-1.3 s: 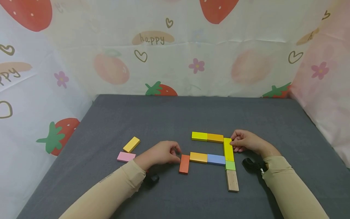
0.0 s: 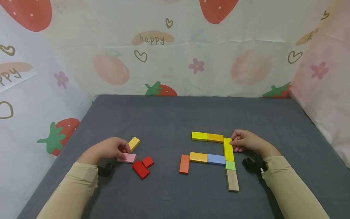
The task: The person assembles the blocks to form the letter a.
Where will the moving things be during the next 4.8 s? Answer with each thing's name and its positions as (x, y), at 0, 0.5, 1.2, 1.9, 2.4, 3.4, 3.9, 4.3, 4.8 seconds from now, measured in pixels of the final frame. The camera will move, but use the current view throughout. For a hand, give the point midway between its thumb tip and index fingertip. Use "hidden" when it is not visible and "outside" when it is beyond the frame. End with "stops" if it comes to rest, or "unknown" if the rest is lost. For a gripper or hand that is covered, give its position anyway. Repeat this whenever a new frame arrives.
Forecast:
pink rectangular block: (127, 158) (127, 159) (128, 159) (140, 151) (165, 157) (181, 185) (181, 189) (179, 189) (182, 189)
left hand: (130, 153) (129, 156) (130, 156) (141, 148) (166, 151) (180, 175) (180, 178) (176, 180) (176, 181)

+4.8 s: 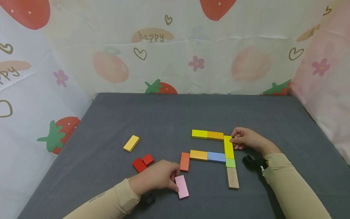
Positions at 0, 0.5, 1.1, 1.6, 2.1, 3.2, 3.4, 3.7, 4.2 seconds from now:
left hand: (176, 180) (179, 176) (179, 177) (185, 180) (184, 177) (155, 142) (144, 136) (132, 134) (132, 138)

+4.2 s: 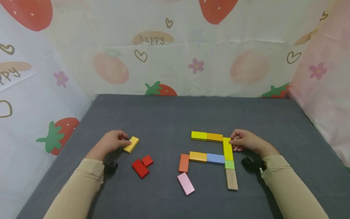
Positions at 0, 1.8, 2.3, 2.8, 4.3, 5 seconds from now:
pale yellow rectangular block: (131, 144) (175, 150) (198, 161) (207, 181) (205, 197) (206, 196)
left hand: (131, 139) (177, 146) (197, 156) (206, 174) (202, 186) (185, 161)

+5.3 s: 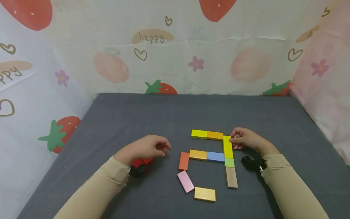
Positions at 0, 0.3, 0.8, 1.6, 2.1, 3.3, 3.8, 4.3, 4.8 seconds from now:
small red square block: (148, 161) (148, 161) (148, 159) (151, 160) (169, 151) (222, 182) (222, 189) (226, 192) (227, 194)
left hand: (166, 150) (155, 149) (149, 155) (150, 155) (169, 146) (215, 173) (216, 180) stops

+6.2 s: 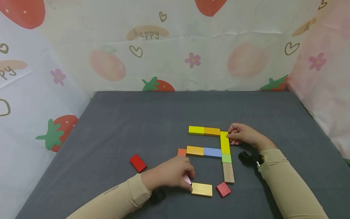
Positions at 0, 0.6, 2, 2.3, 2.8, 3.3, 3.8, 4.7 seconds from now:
red rectangular block: (138, 164) (138, 164) (138, 164) (138, 164) (138, 164) (138, 164) (141, 165) (146, 160)
left hand: (188, 180) (194, 185) (183, 169) (178, 152) (167, 151) (145, 151) (144, 155) (148, 151)

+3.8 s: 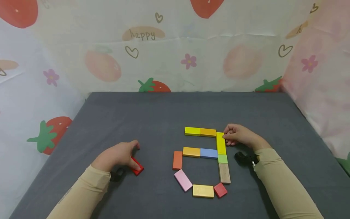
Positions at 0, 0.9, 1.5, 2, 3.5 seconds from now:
red rectangular block: (137, 167) (142, 162) (188, 156) (223, 170) hidden
left hand: (140, 156) (144, 152) (182, 148) (217, 159) unknown

